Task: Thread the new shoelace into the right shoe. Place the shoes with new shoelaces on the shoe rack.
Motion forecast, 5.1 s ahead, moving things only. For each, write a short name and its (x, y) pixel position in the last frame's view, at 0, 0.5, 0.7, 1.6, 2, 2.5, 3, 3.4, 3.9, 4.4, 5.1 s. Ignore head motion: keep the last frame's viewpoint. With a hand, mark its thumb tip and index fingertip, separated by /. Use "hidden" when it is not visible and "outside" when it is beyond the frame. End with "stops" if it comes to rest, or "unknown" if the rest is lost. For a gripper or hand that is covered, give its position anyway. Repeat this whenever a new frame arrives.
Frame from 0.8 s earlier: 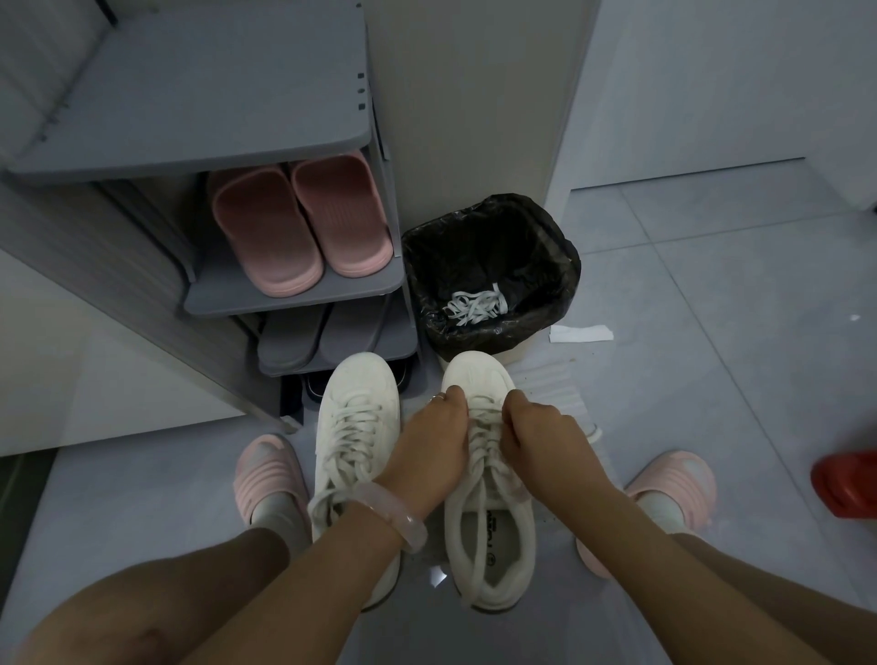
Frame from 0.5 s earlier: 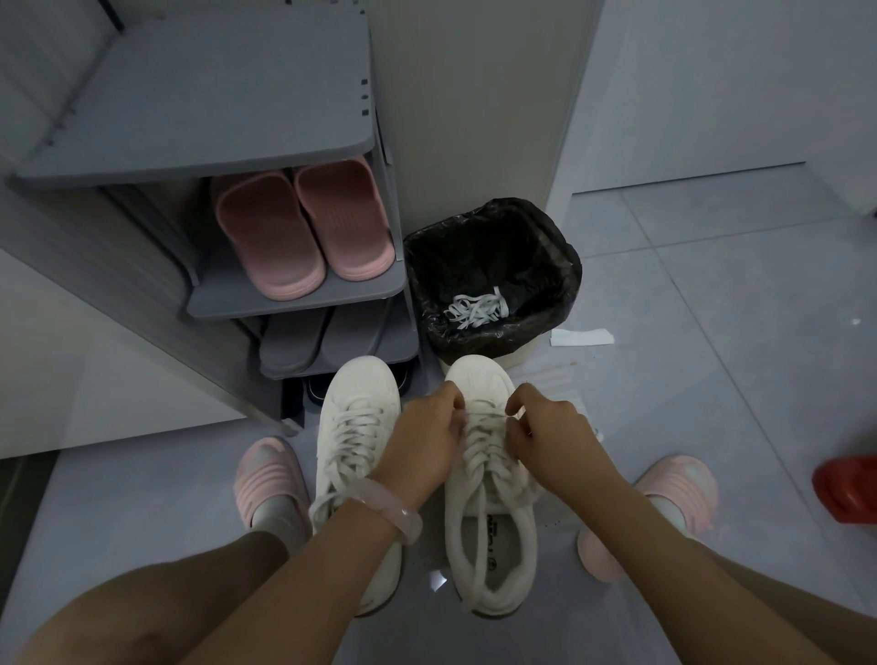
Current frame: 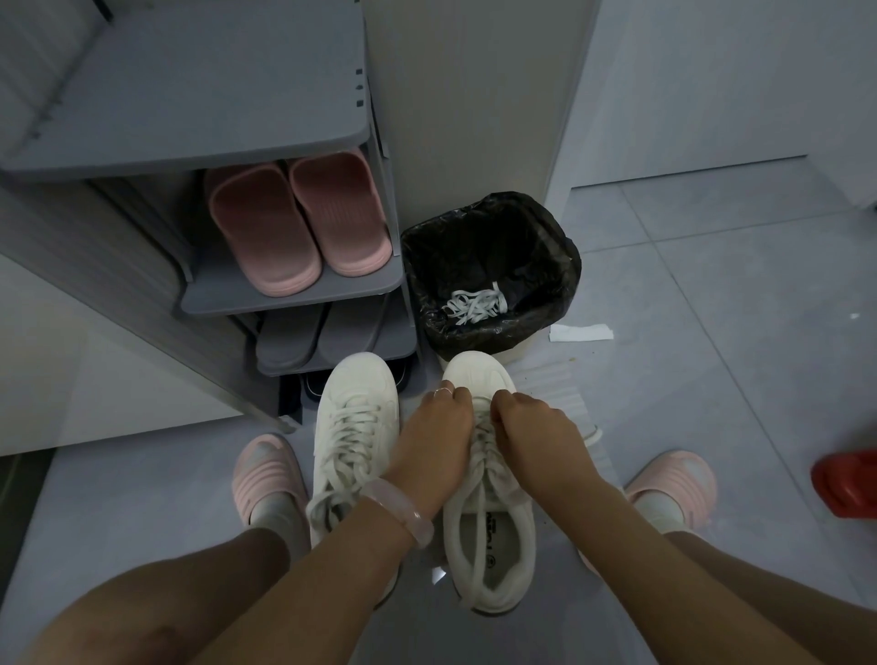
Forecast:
white sneaker (left foot): (354, 469) (354, 469) (354, 469) (354, 469) (354, 469) (354, 469) (354, 469) (354, 469) (361, 474) (406, 488) (416, 475)
white shoelace: (484, 450) (483, 451) (487, 463) (489, 523) (496, 646) (471, 501) (482, 496) (482, 477) (488, 471) stops
left hand: (462, 406)/(466, 394) (463, 407)/(459, 409) (457, 472)/(445, 497) unknown
right hand: (500, 409)/(496, 411) (497, 411)/(503, 411) (503, 503)/(522, 487) (433, 570)/(435, 565) (519, 661)/outside (499, 515)/(495, 497) (516, 506)/(532, 541) (498, 500)/(492, 480) (512, 527)/(526, 493) (502, 538)/(524, 483) (523, 492)/(506, 481)

